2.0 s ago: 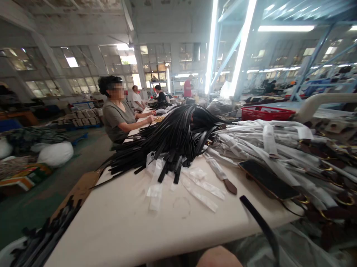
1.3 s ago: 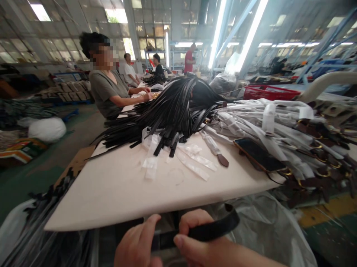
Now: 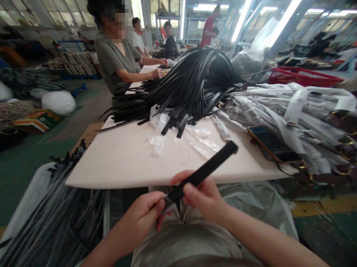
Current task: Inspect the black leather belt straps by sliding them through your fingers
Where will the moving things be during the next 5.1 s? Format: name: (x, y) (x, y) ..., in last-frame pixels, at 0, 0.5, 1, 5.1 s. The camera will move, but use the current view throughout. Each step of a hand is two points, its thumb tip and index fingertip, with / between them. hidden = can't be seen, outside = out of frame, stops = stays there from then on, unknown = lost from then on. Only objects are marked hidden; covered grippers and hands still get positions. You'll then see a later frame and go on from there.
black leather strap: (190, 184) (118, 194) (24, 240) hidden
translucent plastic sleeve: (167, 204) (113, 208) (5, 265) hidden
left hand: (169, 199)/(166, 219) (118, 196)/(118, 220) outside (170, 186)/(173, 192)
right hand: (184, 179)/(179, 187) (105, 200)/(108, 207) (32, 199)/(42, 195) (178, 178)/(173, 172)

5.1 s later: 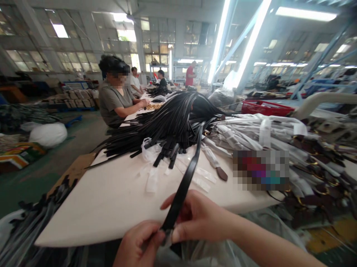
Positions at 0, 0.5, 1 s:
black leather strap: (190, 172) (183, 161) (174, 183)
translucent plastic sleeve: (167, 237) (168, 224) (169, 213)
right hand: (170, 220)/(165, 213) (177, 162)/(164, 167) (170, 175)/(160, 176)

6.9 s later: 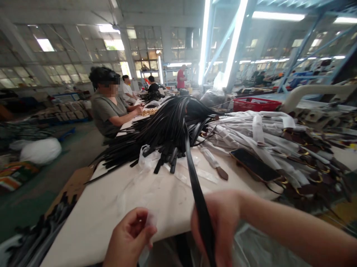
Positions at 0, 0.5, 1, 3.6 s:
black leather strap: hidden (200, 175) (198, 172) (185, 174)
translucent plastic sleeve: (150, 225) (153, 258) (152, 249) (148, 236)
left hand: (161, 220)/(152, 218) (160, 260)/(153, 258) (156, 238)/(156, 252) (149, 224)/(150, 229)

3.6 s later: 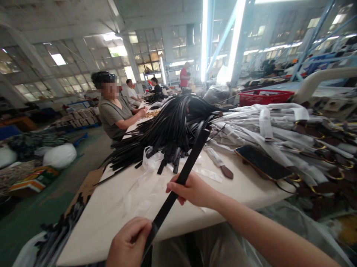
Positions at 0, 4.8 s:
left hand: (151, 224)/(153, 229) (154, 204)/(152, 211)
right hand: (166, 186)/(168, 192) (169, 181)/(171, 178)

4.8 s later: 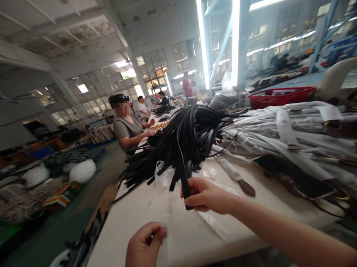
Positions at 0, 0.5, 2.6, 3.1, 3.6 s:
black leather strap: (181, 156) (190, 167) (190, 176) (200, 182) (190, 214)
translucent plastic sleeve: (164, 241) (178, 259) (181, 256) hidden hidden
left hand: (169, 229)/(167, 237) (182, 237)/(178, 247) (181, 241)/(183, 244) unknown
right hand: (183, 203)/(185, 199) (179, 217)/(182, 224) (173, 231)/(170, 240) (178, 208)/(171, 214) (184, 195)/(178, 206)

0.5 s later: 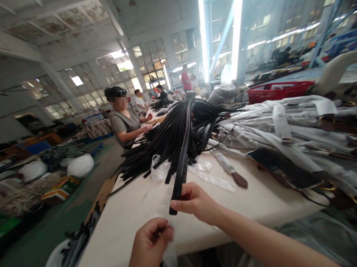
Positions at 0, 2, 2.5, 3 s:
black leather strap: (183, 159) (184, 168) (193, 174) (182, 204)
right hand: (170, 207)/(174, 214) (164, 220)/(162, 228) (170, 199)/(164, 204) (177, 186)/(171, 197)

